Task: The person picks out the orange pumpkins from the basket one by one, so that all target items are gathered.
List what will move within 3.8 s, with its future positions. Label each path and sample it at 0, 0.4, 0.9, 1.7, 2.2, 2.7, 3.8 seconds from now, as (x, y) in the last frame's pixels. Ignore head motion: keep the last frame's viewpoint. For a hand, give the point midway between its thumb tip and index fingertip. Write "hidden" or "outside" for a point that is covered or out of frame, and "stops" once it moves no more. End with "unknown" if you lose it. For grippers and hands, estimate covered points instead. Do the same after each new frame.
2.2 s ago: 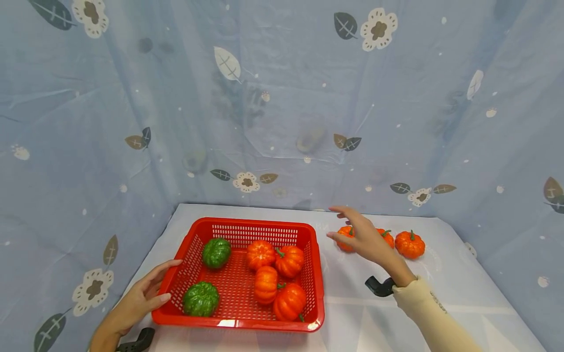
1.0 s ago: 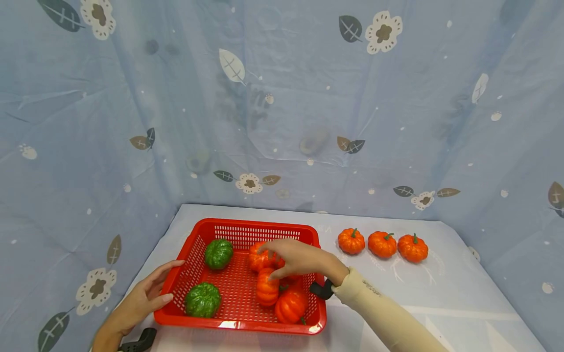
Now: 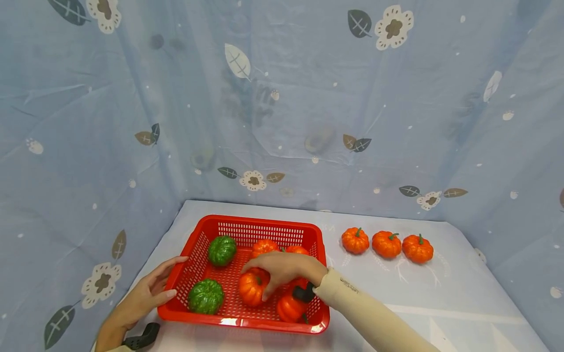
small orange pumpkin: (254, 287) (246, 291) (242, 292) (242, 271) (258, 261) (285, 254) (338, 246)
right hand: (248, 288) (244, 289) (237, 292) (237, 270) (253, 261) (279, 252) (335, 245)

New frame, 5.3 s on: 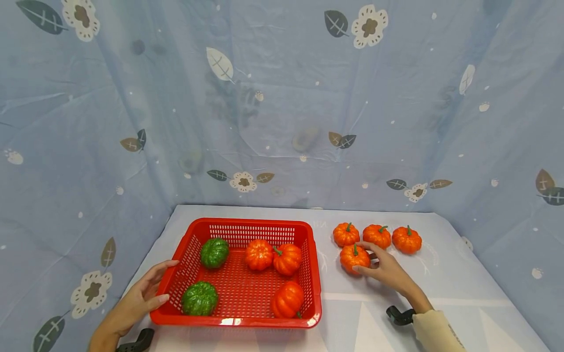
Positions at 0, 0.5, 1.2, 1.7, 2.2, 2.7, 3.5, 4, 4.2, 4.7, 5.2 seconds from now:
small orange pumpkin: (287, 299) (287, 299) (287, 299) (287, 299) (287, 299) (287, 300) (271, 294) (262, 295) (259, 287) (257, 285) (257, 280)
right hand: (354, 257) (356, 254) (346, 239) (314, 245) (283, 267) (279, 296) (253, 280) (246, 286) (245, 280) (249, 289) (248, 284)

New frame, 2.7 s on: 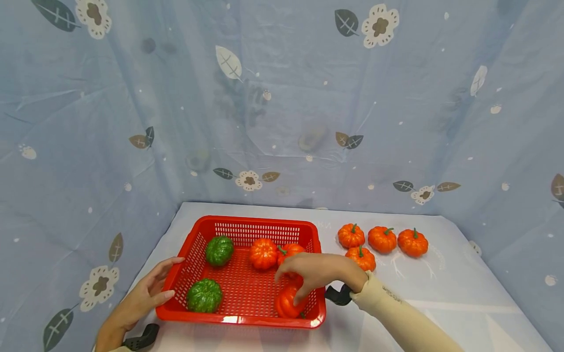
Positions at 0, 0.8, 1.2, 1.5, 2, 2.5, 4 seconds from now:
small orange pumpkin: (291, 300) (275, 294) (266, 294) (263, 286) (261, 284) (262, 279) (293, 252)
right hand: (283, 295) (257, 279) (250, 285) (249, 278) (253, 288) (252, 282) (287, 248)

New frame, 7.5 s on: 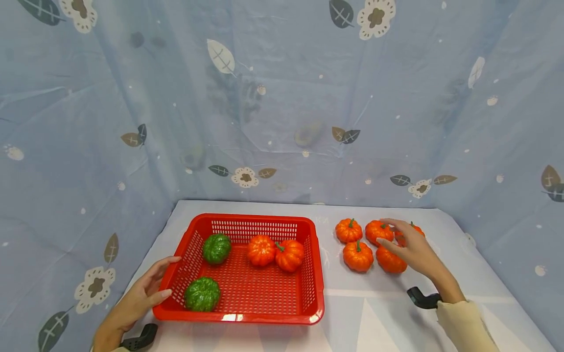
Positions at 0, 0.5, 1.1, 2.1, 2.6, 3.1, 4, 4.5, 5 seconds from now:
small orange pumpkin: (261, 250) (261, 250) (261, 250) (261, 252) (258, 257) (257, 258) (259, 250) (264, 241) (282, 232)
right hand: (378, 232) (335, 223) (282, 227) (256, 242) (255, 252) (248, 255) (252, 249) (257, 242) (274, 233)

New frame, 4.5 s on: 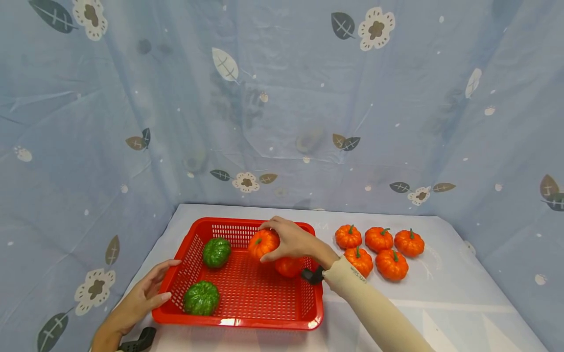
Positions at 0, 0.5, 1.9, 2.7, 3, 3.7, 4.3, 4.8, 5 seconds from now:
small orange pumpkin: (264, 245) (282, 236) (353, 242) (404, 258) (419, 262) (428, 270) stops
right hand: (257, 245) (274, 237) (350, 244) (403, 255) (419, 259) (428, 266) (425, 264) (411, 248) (399, 241)

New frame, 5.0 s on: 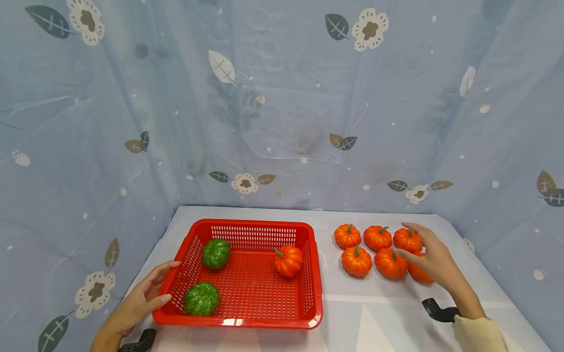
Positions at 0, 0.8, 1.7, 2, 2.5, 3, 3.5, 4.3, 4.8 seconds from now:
small orange pumpkin: (288, 262) (288, 262) (288, 262) (288, 262) (287, 262) (281, 257) (277, 244) (289, 239) (308, 238)
right hand: (397, 239) (322, 227) (271, 244) (277, 254) (279, 265) (272, 258) (269, 244) (282, 239) (303, 237)

